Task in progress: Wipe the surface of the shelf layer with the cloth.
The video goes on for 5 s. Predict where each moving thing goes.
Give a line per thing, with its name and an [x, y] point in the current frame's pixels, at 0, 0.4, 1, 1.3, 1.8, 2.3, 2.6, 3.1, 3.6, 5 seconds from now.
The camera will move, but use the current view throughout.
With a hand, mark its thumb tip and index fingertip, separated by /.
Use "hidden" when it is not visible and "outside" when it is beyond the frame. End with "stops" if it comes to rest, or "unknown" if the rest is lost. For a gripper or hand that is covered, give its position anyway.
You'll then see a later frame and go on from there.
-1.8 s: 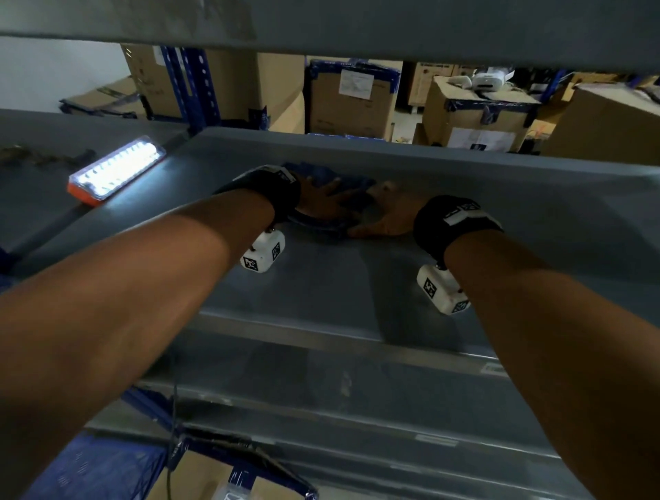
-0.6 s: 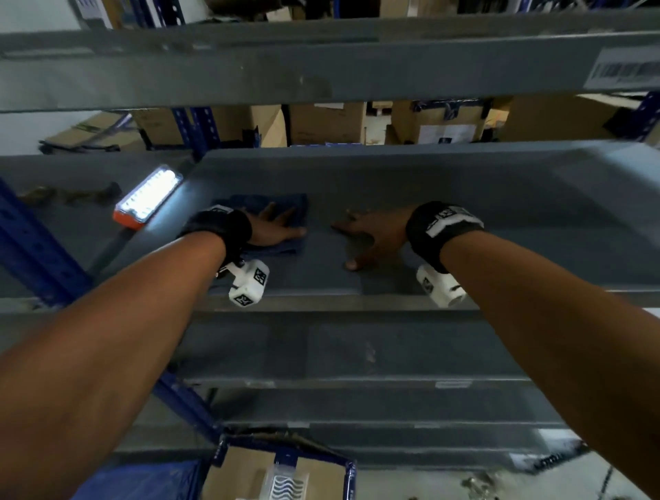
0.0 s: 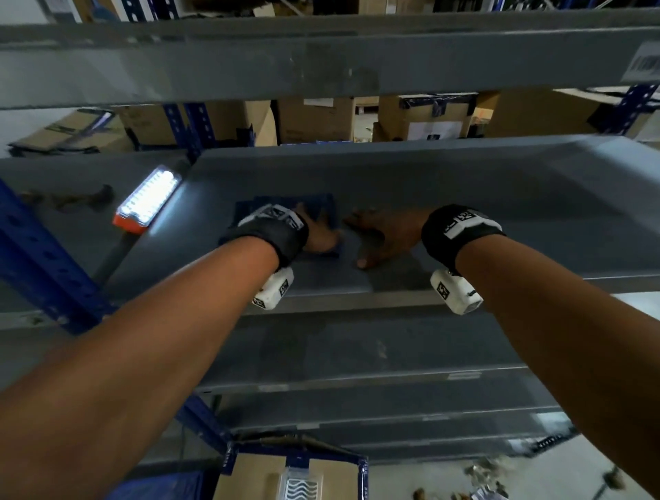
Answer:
blue cloth: [289, 221] [299, 235] [231, 248] [191, 254] [179, 268] [202, 257] [219, 254] [221, 217] [221, 222] [227, 211]
left hand: [343, 239]/[324, 216] [340, 250]/[330, 227] [296, 260]/[281, 239] [260, 263]/[248, 248] [250, 270]/[229, 249] [264, 266]/[250, 243] [267, 259]/[254, 242] [262, 224]/[250, 208] [255, 229]/[244, 210] [256, 223]/[246, 204]
right hand: [356, 265]/[348, 216] [356, 264]/[349, 212] [352, 270]/[352, 213] [318, 281]/[316, 221] [282, 288]/[290, 225] [285, 284]/[293, 225] [285, 285]/[294, 226] [286, 267]/[288, 214] [289, 252]/[291, 204] [280, 237]/[288, 194]

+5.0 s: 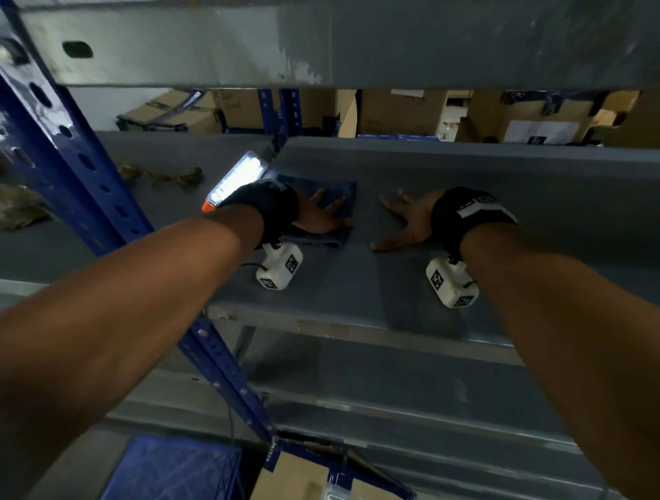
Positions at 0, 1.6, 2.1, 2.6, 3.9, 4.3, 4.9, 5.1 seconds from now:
blue cloth: [315, 209] [317, 196] [339, 207] [344, 174] [335, 149] [334, 148] stops
left hand: [345, 227]/[334, 203] [349, 209]/[337, 190] [375, 226]/[370, 207] [366, 191]/[360, 170] [357, 164]/[343, 158] unknown
right hand: [373, 249]/[382, 197] [372, 248]/[381, 196] [378, 240]/[393, 190] [388, 235]/[398, 187] [392, 227]/[403, 178] stops

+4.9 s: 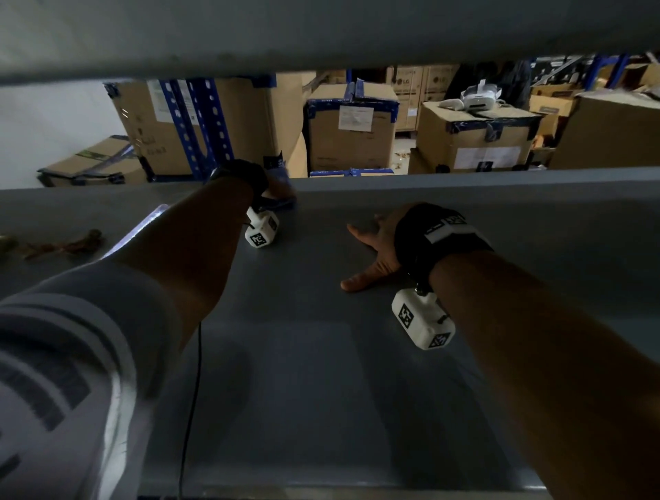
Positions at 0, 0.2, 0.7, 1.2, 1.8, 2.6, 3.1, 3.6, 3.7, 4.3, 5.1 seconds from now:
blue cloth: [273, 190] [270, 188] [293, 191] [316, 197] [309, 193] [321, 193] [305, 194] [281, 201] [281, 202] [274, 214] [264, 328]
left hand: [300, 198]/[274, 193] [298, 197]/[280, 187] [320, 200]/[296, 198] [323, 217]/[325, 201] [341, 205]/[315, 196] [344, 200]/[308, 199] [318, 188]/[315, 192] [297, 200]/[275, 193] [298, 201]/[278, 194] [295, 209]/[295, 216] [335, 356]/[318, 310]
right hand: [346, 286]/[352, 221] [344, 287]/[351, 221] [339, 291]/[346, 223] [343, 285]/[351, 219] [341, 291]/[329, 231] [341, 287]/[329, 227] [341, 286]/[329, 226] [340, 289]/[327, 228] [339, 289]/[327, 228] [334, 289]/[326, 226] [361, 434]/[363, 312]

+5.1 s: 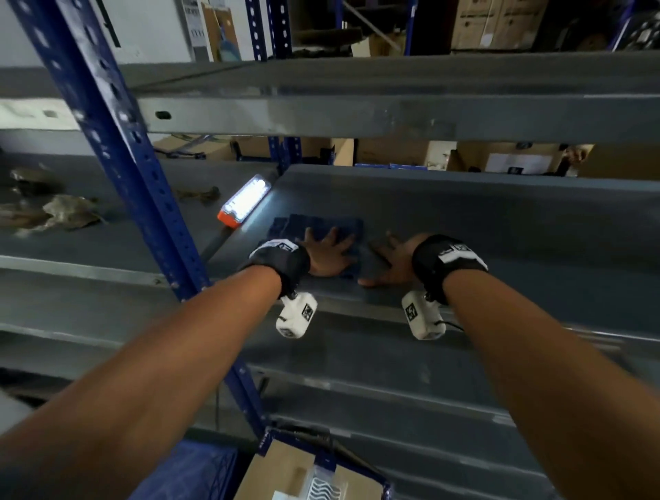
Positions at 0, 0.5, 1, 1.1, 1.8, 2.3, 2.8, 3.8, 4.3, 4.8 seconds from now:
blue cloth: [317, 242] [277, 270] [258, 268] [261, 270] [281, 287] [266, 283] [269, 282] [278, 288] [316, 291] [371, 299]
left hand: [353, 259]/[347, 240] [326, 273]/[326, 262] [295, 267]/[298, 243] [301, 270]/[302, 243] [320, 280]/[308, 264] [289, 270]/[289, 261] [296, 270]/[286, 248] [301, 275]/[299, 263] [343, 281]/[338, 262] [399, 286]/[393, 277]
right hand: [359, 283]/[371, 240] [380, 306]/[383, 273] [398, 296]/[398, 278] [400, 291]/[402, 270] [403, 283]/[401, 257] [408, 283]/[406, 260] [411, 284]/[408, 260] [414, 285]/[410, 264] [417, 285]/[413, 262] [438, 291]/[437, 285]

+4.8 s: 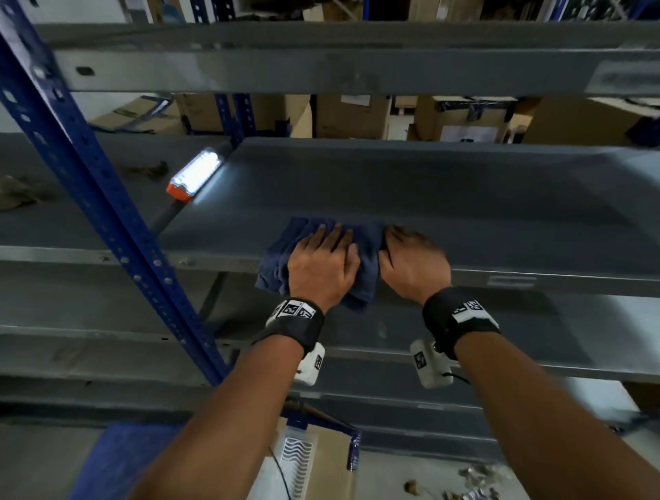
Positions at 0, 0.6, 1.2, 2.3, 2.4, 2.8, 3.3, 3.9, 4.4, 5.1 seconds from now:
blue cloth: [322, 260] [431, 266] [455, 266] [591, 274] [604, 275] [570, 273] [548, 271] [572, 272] outside outside
left hand: [347, 245]/[342, 238] [473, 255]/[458, 242] [485, 255]/[475, 246] [621, 257]/[598, 250] [637, 258]/[614, 250] [588, 252]/[571, 245] [563, 253]/[550, 243] [608, 256]/[580, 246] outside outside
right hand: [382, 248]/[383, 243] [534, 258]/[517, 236] [577, 258]/[560, 238] outside outside outside outside outside outside outside

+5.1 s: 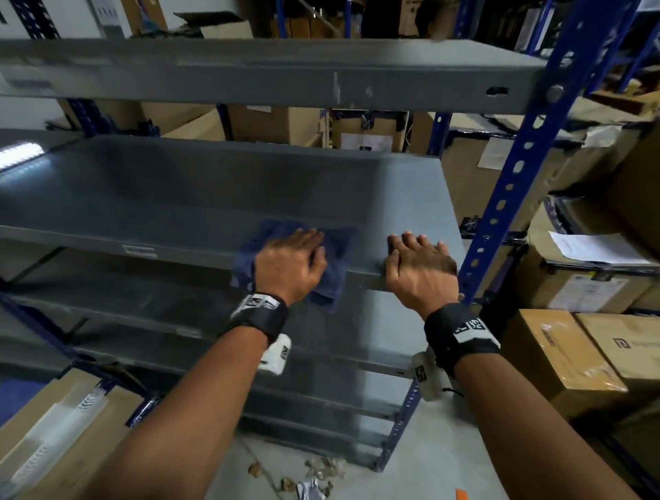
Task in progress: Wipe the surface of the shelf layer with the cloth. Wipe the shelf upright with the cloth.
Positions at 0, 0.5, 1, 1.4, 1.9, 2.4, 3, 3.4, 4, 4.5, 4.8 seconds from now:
blue cloth: [295, 261] [313, 265] [303, 257] [309, 259] [391, 266] [405, 265] [413, 259] [406, 264] [400, 277] [408, 278] [471, 325]
left hand: [317, 252]/[318, 242] [337, 257]/[335, 246] [271, 227]/[286, 218] [252, 226]/[257, 219] [318, 245]/[321, 234] [326, 243]/[335, 227] [325, 244]/[334, 227] stops
right hand: [395, 253]/[397, 250] [391, 249]/[396, 232] [301, 257]/[308, 244] [286, 251]/[294, 231] [364, 257]/[376, 241] [386, 251]/[402, 233] [397, 241]/[412, 225] [393, 244]/[401, 232] [368, 285]/[396, 261] [390, 281]/[408, 265] [496, 344]/[508, 325]

